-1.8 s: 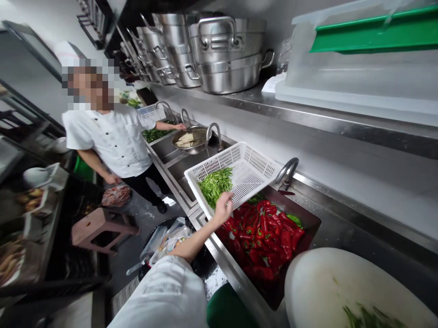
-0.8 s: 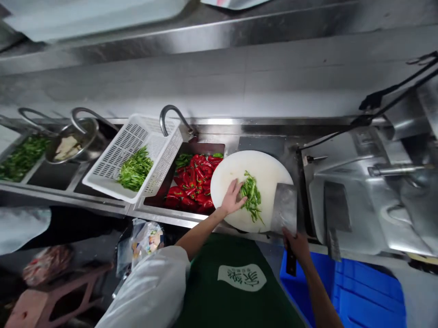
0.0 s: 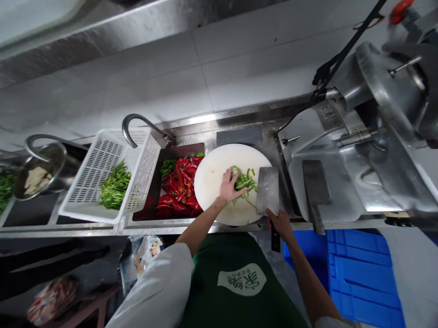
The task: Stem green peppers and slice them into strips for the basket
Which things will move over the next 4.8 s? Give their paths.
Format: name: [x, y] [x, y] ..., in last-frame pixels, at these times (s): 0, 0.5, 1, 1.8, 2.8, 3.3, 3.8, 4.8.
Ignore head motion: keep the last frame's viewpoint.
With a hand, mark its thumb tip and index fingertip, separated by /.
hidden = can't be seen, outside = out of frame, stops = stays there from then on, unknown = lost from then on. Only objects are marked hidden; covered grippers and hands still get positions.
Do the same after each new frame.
white perforated plastic basket: [113, 176] [113, 176] [113, 176] [113, 176] [118, 182] [97, 269] [108, 290] [118, 283]
black-handled cleaver: [268, 196] [272, 195] [259, 191] [118, 198] [180, 192] [235, 189] stops
bunch of green pepper strips: [244, 182] [249, 188] [256, 182] [98, 183] hidden hidden hidden hidden
left hand: [246, 189]/[239, 172] [251, 178]/[245, 167] [266, 192]/[261, 180] [111, 184]/[102, 176] [81, 217]/[54, 219] [42, 315]/[35, 322] outside outside
right hand: [265, 210]/[269, 221] [269, 209]/[274, 218] [255, 210]/[261, 217] [117, 212]/[127, 211] [179, 214]/[190, 206] [231, 210]/[242, 205] stops

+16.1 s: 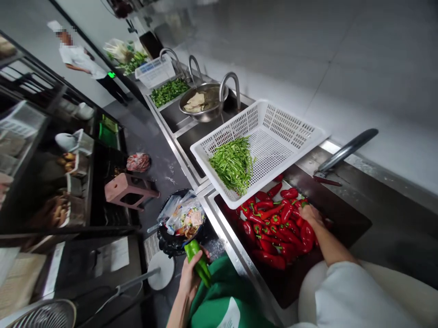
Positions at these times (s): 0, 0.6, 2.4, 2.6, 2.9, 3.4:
large green pepper: [198, 262] [195, 261] [102, 294] [100, 275] [62, 265] [63, 282]
slender green pepper: [304, 203] [201, 236] [118, 265] [114, 257] [73, 245] [80, 254]
left hand: [203, 250]/[203, 248] [196, 242]/[200, 242] [98, 272]/[106, 271] [98, 255]/[104, 262] [49, 255]/[61, 257] [49, 267]/[67, 266]

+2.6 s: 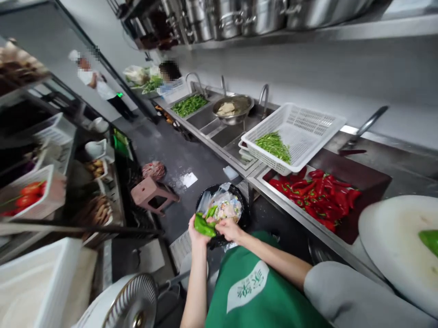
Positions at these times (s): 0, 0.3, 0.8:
large green pepper: [204, 226] [173, 220] [194, 220]
slender green pepper: [211, 212] [177, 204] [198, 202]
left hand: [198, 211]/[204, 216] [161, 212]/[172, 212] [182, 209]/[192, 210]
right hand: [214, 225]/[222, 233] [227, 211]/[232, 222] [201, 217]/[204, 212]

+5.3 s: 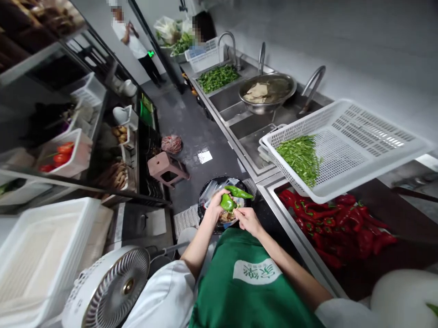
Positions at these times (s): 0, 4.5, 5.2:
large green pepper: [228, 202] outside outside
small green pepper: hidden [366, 223] [350, 226]
right hand: [234, 210]/[239, 221] [372, 228]/[364, 230] [366, 230]/[360, 239]

